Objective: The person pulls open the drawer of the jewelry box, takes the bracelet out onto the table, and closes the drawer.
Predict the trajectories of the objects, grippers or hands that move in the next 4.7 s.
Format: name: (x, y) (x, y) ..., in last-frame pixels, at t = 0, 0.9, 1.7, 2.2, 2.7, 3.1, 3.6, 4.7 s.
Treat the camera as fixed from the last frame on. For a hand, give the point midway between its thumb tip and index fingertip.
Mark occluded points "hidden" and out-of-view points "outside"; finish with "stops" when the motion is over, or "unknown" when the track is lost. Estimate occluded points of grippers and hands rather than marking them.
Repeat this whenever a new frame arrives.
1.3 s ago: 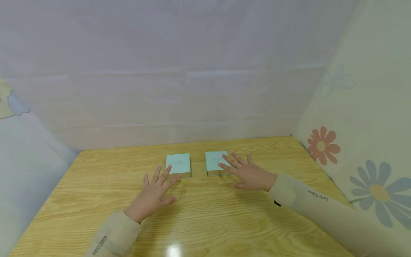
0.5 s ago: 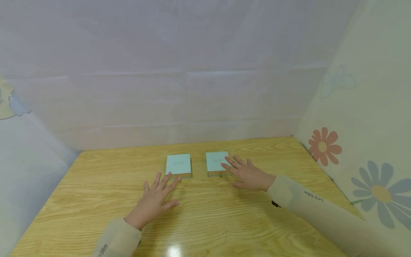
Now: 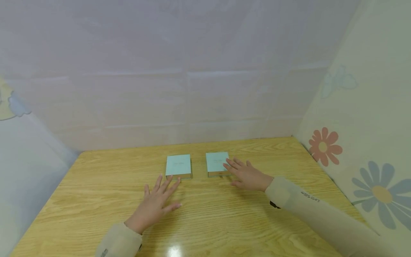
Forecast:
right hand: (232, 175) (232, 172) (233, 163) (232, 159) (233, 156) stops

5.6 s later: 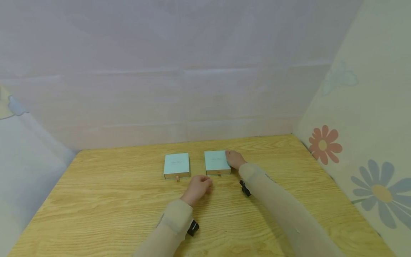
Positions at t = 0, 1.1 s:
left hand: (216, 181) (225, 178)

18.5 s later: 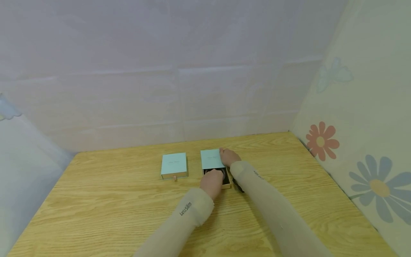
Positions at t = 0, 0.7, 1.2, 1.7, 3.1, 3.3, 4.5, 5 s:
pale pink bangle bracelet: (216, 173) (216, 173) (215, 173) (215, 172) (211, 171) (210, 171) (207, 173) (205, 172)
left hand: (224, 183) (225, 185) (224, 180) (224, 178) (215, 168) (213, 168) (203, 170) (201, 170)

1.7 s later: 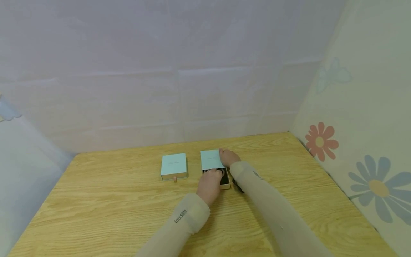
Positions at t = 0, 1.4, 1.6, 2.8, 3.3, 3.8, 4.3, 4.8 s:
pale pink bangle bracelet: (215, 173) (211, 171) (210, 172) (207, 173) (205, 173) (201, 172) (196, 173) (192, 174)
left hand: (224, 179) (215, 169) (213, 168) (203, 170) (201, 170) (196, 171) (193, 172) (188, 173)

